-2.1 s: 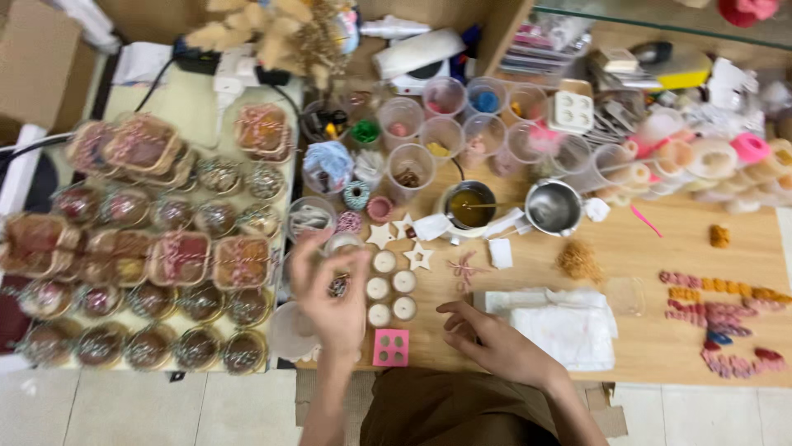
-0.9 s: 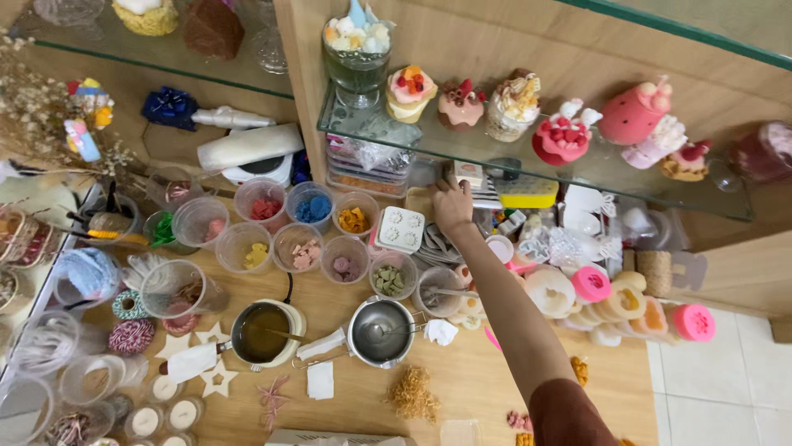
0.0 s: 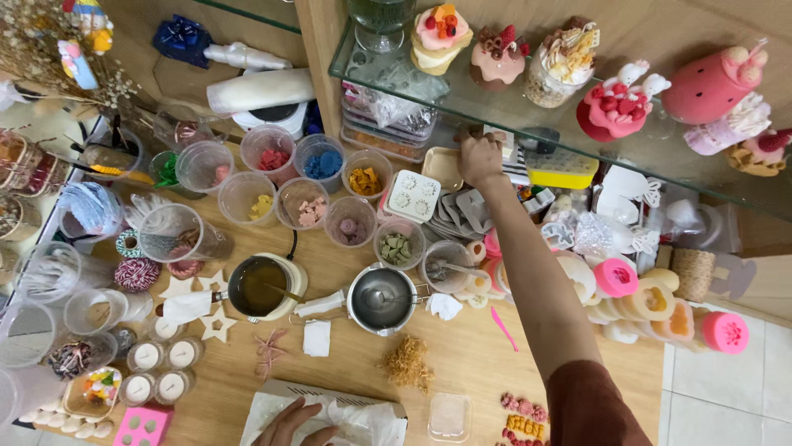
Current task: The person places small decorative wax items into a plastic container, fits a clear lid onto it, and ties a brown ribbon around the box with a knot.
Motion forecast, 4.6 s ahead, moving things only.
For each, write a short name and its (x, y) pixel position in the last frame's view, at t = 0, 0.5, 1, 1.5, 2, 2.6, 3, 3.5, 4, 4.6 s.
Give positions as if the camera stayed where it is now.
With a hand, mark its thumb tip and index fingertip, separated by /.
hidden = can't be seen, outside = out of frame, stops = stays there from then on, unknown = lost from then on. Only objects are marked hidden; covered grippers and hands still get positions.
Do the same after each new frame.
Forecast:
square kraft paper tray: hidden (490, 285) (458, 369) (448, 349) (448, 349) (448, 349) (448, 349) (448, 349) (448, 348) (374, 409)
square kraft paper tray: hidden (489, 299) (460, 382) hidden hidden hidden hidden hidden hidden (429, 367)
clear square plastic lid: hidden hidden hidden hidden hidden hidden (453, 313) (429, 423) (420, 434) (420, 434)
left hand: (328, 441)/(331, 428) outside outside (338, 432)/(341, 422) (328, 397)/(330, 386) (313, 406)/(314, 395) (289, 424)/(300, 406) outside/(277, 440) outside (236, 444)/(246, 422)
right hand: (464, 154)/(460, 138) (515, 298)/(512, 284) (478, 394)/(487, 383) (470, 159)/(476, 151) (449, 130)/(459, 112) (467, 120)/(490, 118) (482, 323)/(492, 307) (454, 434)/(472, 427) (456, 369)/(464, 371) outside

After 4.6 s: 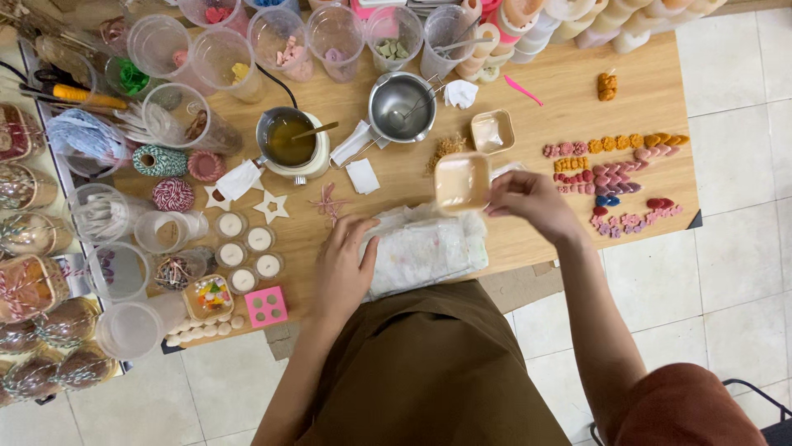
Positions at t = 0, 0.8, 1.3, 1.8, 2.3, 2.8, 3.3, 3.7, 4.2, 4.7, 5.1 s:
square kraft paper tray: (462, 182) (409, 256) stops
clump of tan shredded paper: (448, 147) (437, 158) (454, 164) (452, 159) (434, 184) (414, 214) (408, 243) hidden hidden hidden hidden
left hand: (377, 240)/(374, 223) (363, 245)/(358, 225) (419, 179)/(389, 148) (440, 158)/(455, 145) (413, 153)/(442, 149) (405, 200)/(431, 191) (376, 226)/(425, 215) (440, 245)/(473, 229) (446, 253)/(467, 232) (435, 258)/(463, 235) (423, 258)/(447, 231)
right hand: (495, 200)/(493, 194) (451, 161)/(432, 143) (463, 166)/(467, 164) (463, 180)/(488, 139) (427, 202)/(416, 170) (425, 215)/(407, 178) (412, 252)/(407, 220) (452, 262)/(442, 217) (453, 266)/(445, 225) (451, 272)/(429, 235) (422, 281)/(390, 247)

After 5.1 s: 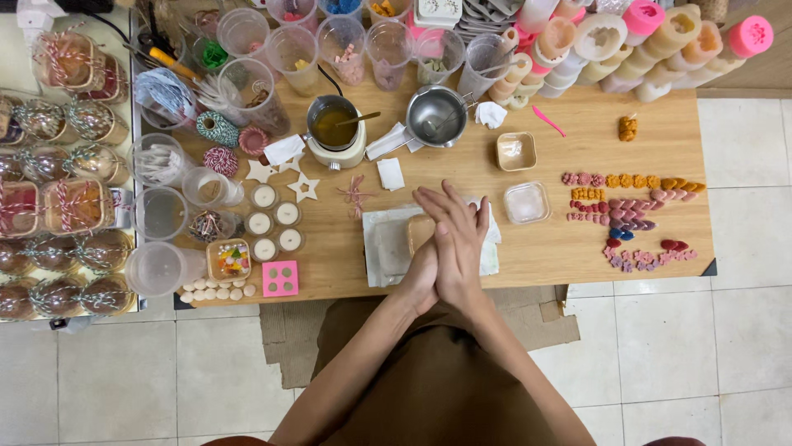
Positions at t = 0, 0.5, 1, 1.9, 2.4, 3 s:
clump of tan shredded paper: hidden (427, 233) (450, 223) (440, 233) (433, 231) (433, 234)
left hand: (447, 221)/(471, 207) (411, 194)/(455, 189) (446, 229)/(441, 214) (408, 229)/(404, 209) (419, 257)/(416, 237) (423, 269)/(424, 244)
right hand: (446, 222)/(420, 195) (479, 202)/(465, 178) (460, 227)/(466, 217) (449, 236)/(459, 222) (449, 233)/(453, 212) (449, 240)/(446, 223)

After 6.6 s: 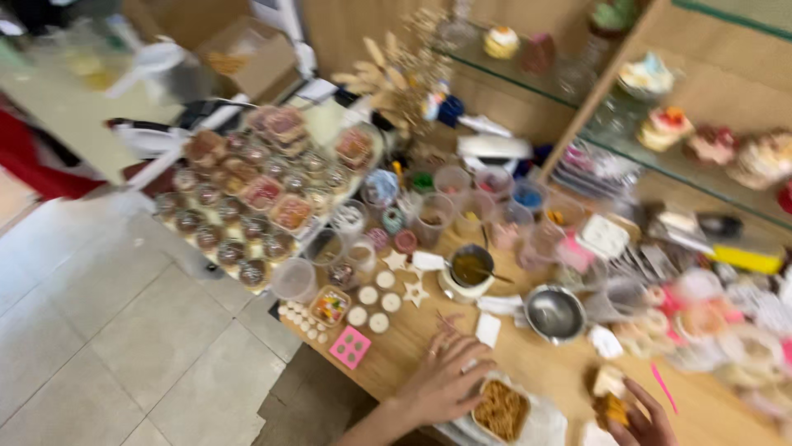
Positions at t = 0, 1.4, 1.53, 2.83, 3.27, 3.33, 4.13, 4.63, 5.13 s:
square kraft paper tray: (500, 410) (500, 410) (500, 410) hidden hidden hidden (506, 390) outside outside
clump of tan shredded paper: (500, 410) (500, 410) (500, 410) hidden hidden hidden (504, 392) outside outside
orange wax bear figure: hidden (516, 430) (514, 426) hidden hidden hidden (509, 387) outside outside
left hand: (482, 398)/(490, 369) (469, 417)/(480, 388) (466, 415)/(476, 386) (388, 253)/(390, 247) (382, 256)/(386, 251) (382, 254)/(386, 250) (423, 238)/(423, 237) outside outside

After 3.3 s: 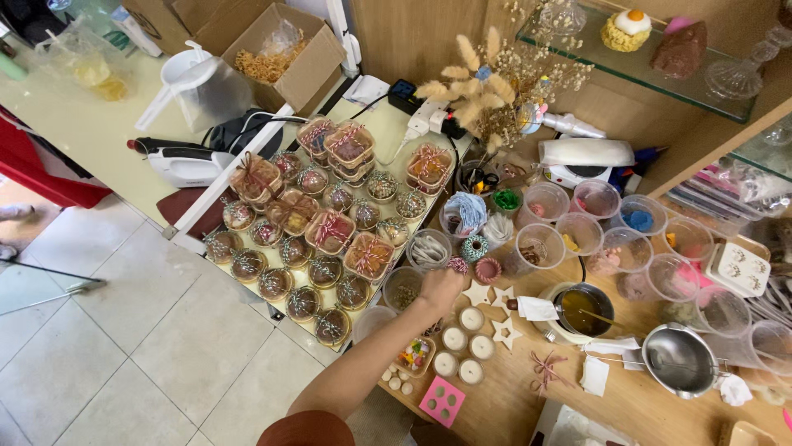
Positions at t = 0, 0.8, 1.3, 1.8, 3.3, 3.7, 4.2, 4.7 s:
left hand: (447, 294)/(451, 290) (532, 320)/(529, 316) outside outside outside outside (578, 339)/(580, 321) (530, 238)/(540, 245)

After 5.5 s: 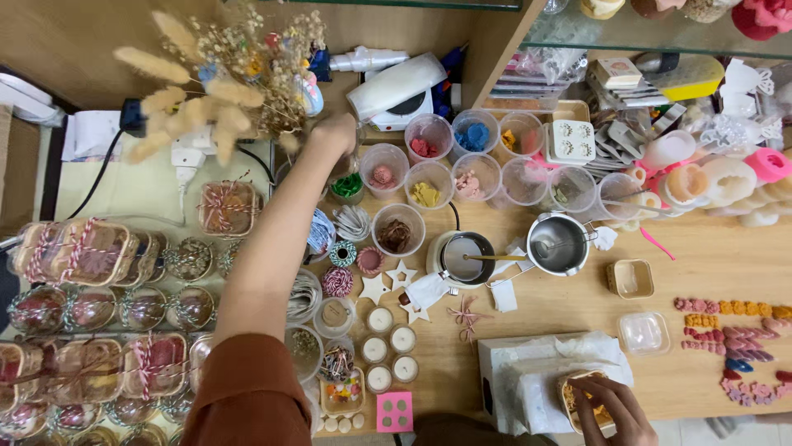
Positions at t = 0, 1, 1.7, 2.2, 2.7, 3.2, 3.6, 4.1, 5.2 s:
pink ribbon bow: (465, 317) (465, 317) (462, 316) (483, 324) (586, 412) (625, 421) (602, 408) (607, 410) (606, 415)
left hand: (341, 144)/(342, 135) (337, 177)/(345, 161) (463, 416)/(451, 408) (486, 386)/(474, 361) (581, 424)/(581, 409) (627, 428)/(623, 419) (608, 411)/(602, 403) (610, 425)/(605, 415) outside/(588, 442)
right hand: (580, 392)/(580, 378) (477, 316)/(475, 304) (465, 319)/(466, 308) (491, 326)/(490, 323) (618, 436)/(603, 420) (660, 440)/(653, 427) (640, 424)/(637, 411) (638, 416)/(637, 405) (646, 412)/(645, 402)

